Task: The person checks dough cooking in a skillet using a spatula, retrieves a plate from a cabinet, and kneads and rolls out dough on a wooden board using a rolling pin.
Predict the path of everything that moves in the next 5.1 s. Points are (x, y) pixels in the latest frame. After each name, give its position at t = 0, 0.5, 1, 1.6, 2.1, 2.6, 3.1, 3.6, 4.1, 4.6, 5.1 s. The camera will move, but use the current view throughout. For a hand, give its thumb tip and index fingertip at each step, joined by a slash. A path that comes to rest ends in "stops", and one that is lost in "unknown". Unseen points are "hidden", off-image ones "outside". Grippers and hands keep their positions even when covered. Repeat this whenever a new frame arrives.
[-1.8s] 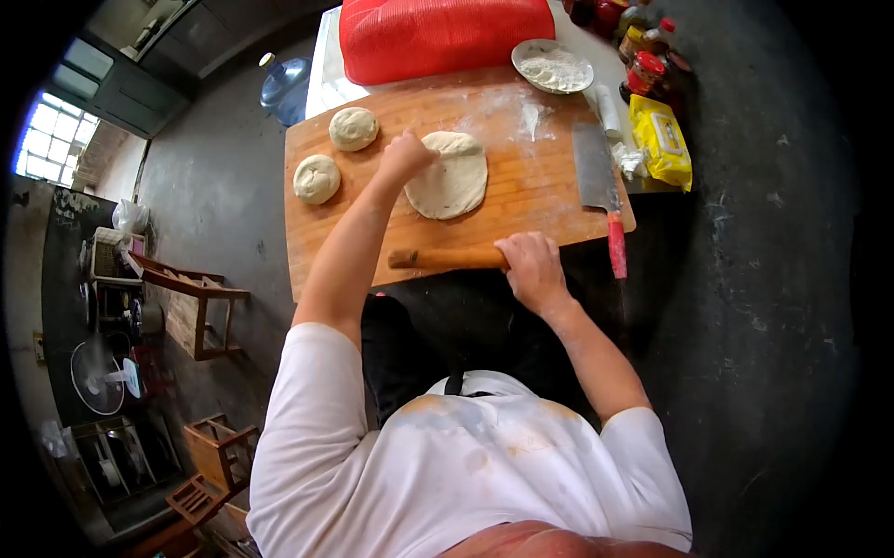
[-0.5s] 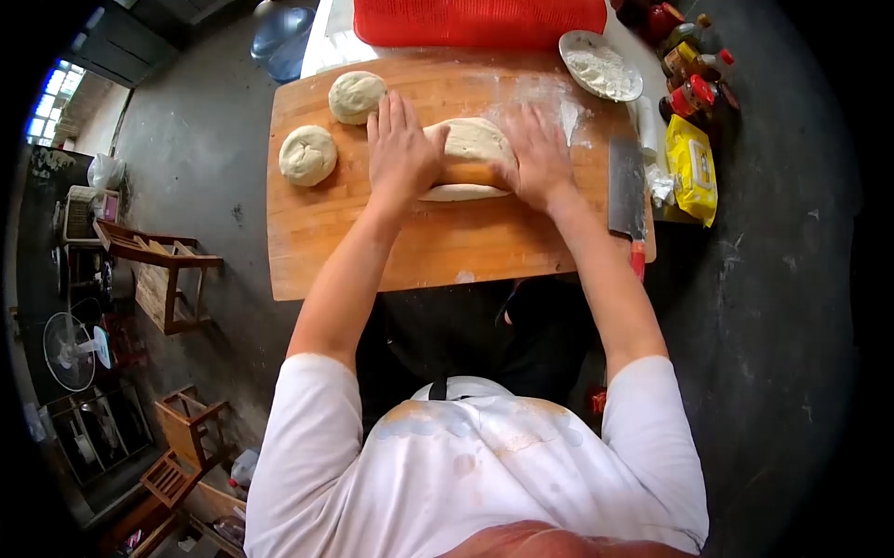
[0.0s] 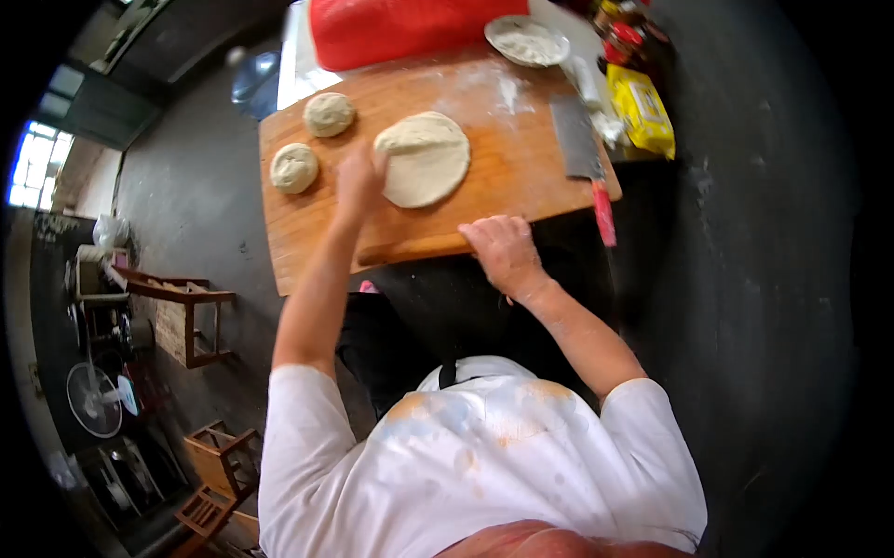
wooden rolling pin: (436, 246) (439, 290) (434, 305) (443, 309) (431, 309) (432, 210) (425, 132) (429, 177) (433, 230) (433, 276) (422, 165)
left hand: (390, 156)/(376, 150) (431, 132)/(419, 121) (474, 214)/(472, 176) (510, 235)/(517, 224) (417, 143)/(420, 142) (377, 152)/(373, 146) (387, 80)/(362, 64) (411, 193)/(384, 163) (406, 129)/(391, 134) (384, 137)/(386, 139) (392, 125)/(357, 105)
right hand: (480, 244)/(466, 229) (479, 290)/(469, 273) (473, 300)/(460, 286) (480, 309)/(467, 294) (474, 307)/(460, 290) (491, 214)/(478, 191) (439, 87)/(453, 59) (463, 199)/(463, 155) (488, 247)/(485, 225) (478, 282)/(471, 264) (444, 137)/(455, 100)

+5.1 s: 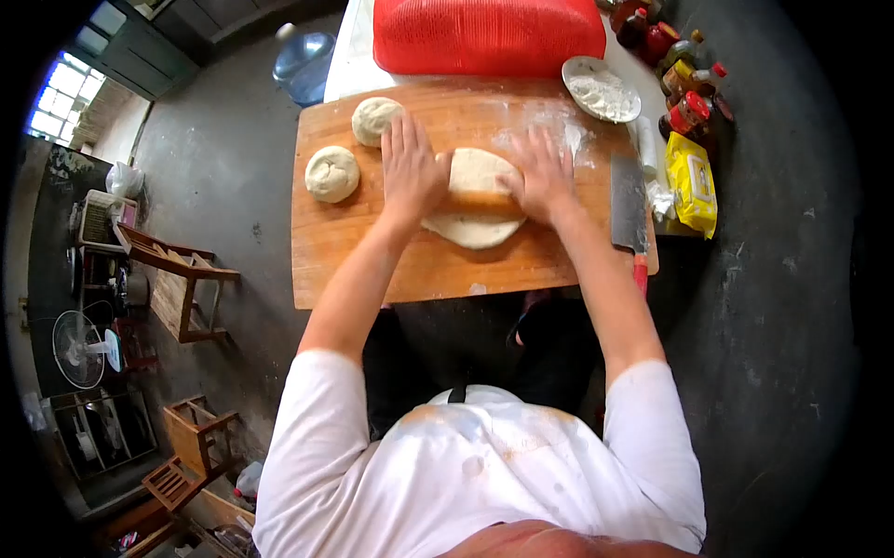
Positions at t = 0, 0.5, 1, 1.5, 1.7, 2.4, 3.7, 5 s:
wooden rolling pin: (474, 204) (480, 253) (479, 162) (465, 224) (457, 301) (480, 229) (477, 172) (483, 210)
flattened dough round: (472, 197) (468, 207) (473, 202) (471, 197) (492, 205) (478, 208) (474, 209) (484, 217)
left hand: (451, 153)/(416, 121) (458, 270)/(433, 227) (464, 133)/(443, 103) (466, 160)/(456, 145) (505, 157)/(491, 146) (459, 192)/(433, 158) (465, 131)/(455, 123) (463, 171)/(427, 138)
right hand: (502, 179)/(521, 140) (519, 273)/(524, 233) (496, 136)/(515, 105) (509, 243)/(496, 220) (500, 310)/(488, 291) (511, 210)/(523, 178) (495, 152)/(512, 121) (502, 187)/(518, 153)

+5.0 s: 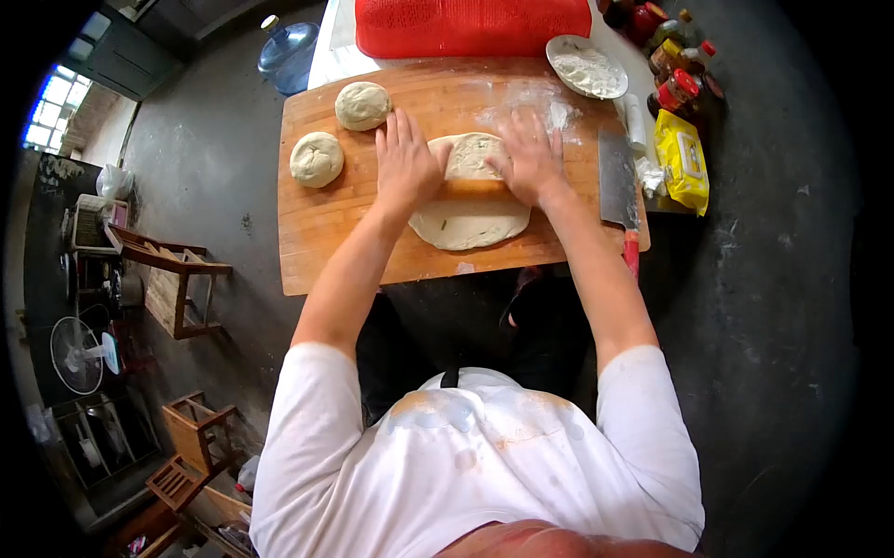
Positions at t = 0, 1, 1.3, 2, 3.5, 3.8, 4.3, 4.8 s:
wooden rolling pin: (468, 188) (462, 163) (453, 174) (431, 327) (462, 200) (470, 248) (462, 155) (452, 202)
flattened dough round: (469, 195) (465, 199) (462, 200) (485, 147) (462, 183) stops
left hand: (447, 151)/(410, 119) (438, 124)/(424, 114) (459, 123)/(442, 119) (447, 108)/(439, 106) (442, 168)/(410, 135) (443, 277)/(425, 232) (445, 123)/(426, 89) (456, 129)/(447, 115)
right hand: (487, 165)/(503, 131) (485, 141)/(500, 113) (473, 168)/(481, 133) (469, 333)/(456, 313) (485, 187)/(501, 144) (506, 270)/(505, 234) (488, 147)/(503, 113) (482, 226)/(474, 198)

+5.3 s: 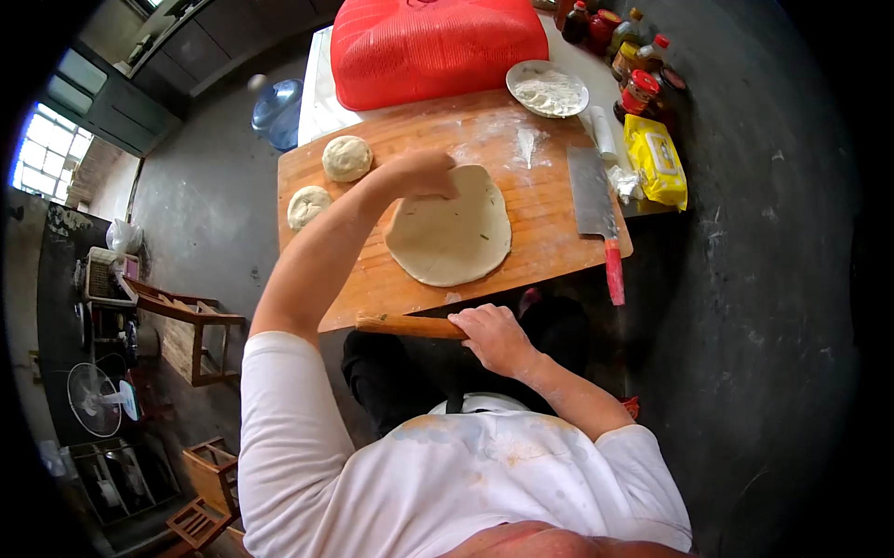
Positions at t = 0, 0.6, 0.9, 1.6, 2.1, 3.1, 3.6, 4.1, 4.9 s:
wooden rolling pin: (427, 328) (423, 337) (421, 315) (434, 271) (418, 257) (437, 185) (427, 250) (470, 228) (507, 179)
flattened dough round: (450, 227) (441, 217) (424, 238) (419, 237) (418, 240) (433, 237) (427, 233) (422, 240) (425, 227)
left hand: (445, 195)/(446, 174) (395, 210)/(397, 203) (367, 237)/(368, 231) (411, 263)/(380, 236) (390, 256)/(360, 228) (421, 148)/(398, 118) (387, 233)/(357, 204) (350, 281)/(361, 276) (387, 264)/(384, 267)
right hand: (467, 344)/(454, 319) (463, 349)/(448, 326) (469, 322)/(452, 301) (466, 270)/(466, 228) (450, 253)/(446, 224) (467, 174)/(474, 156) (459, 264)/(449, 233) (512, 264)/(507, 237) (478, 251)/(468, 232)

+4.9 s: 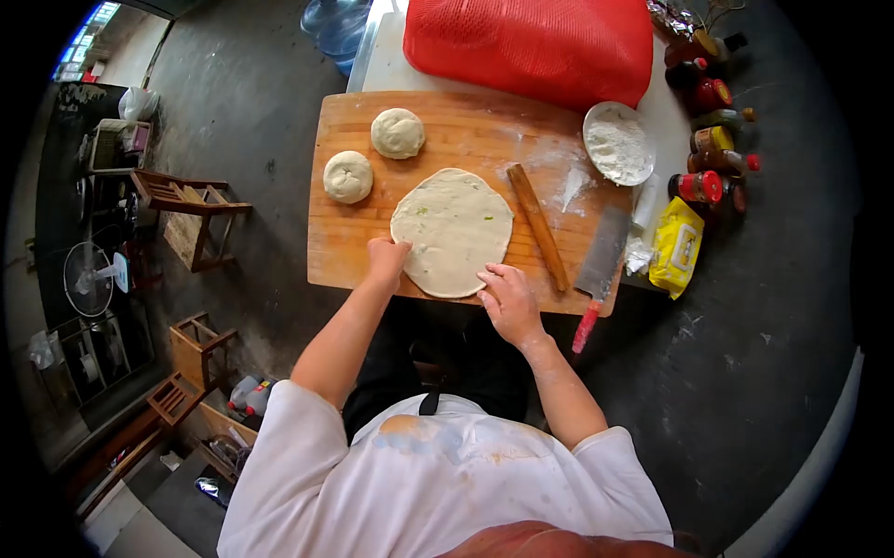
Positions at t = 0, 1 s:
flattened dough round: (451, 233) (389, 291)
left hand: (407, 244)/(404, 243) (369, 256)/(398, 214)
right hand: (486, 294)/(485, 275) (350, 343)/(360, 255)

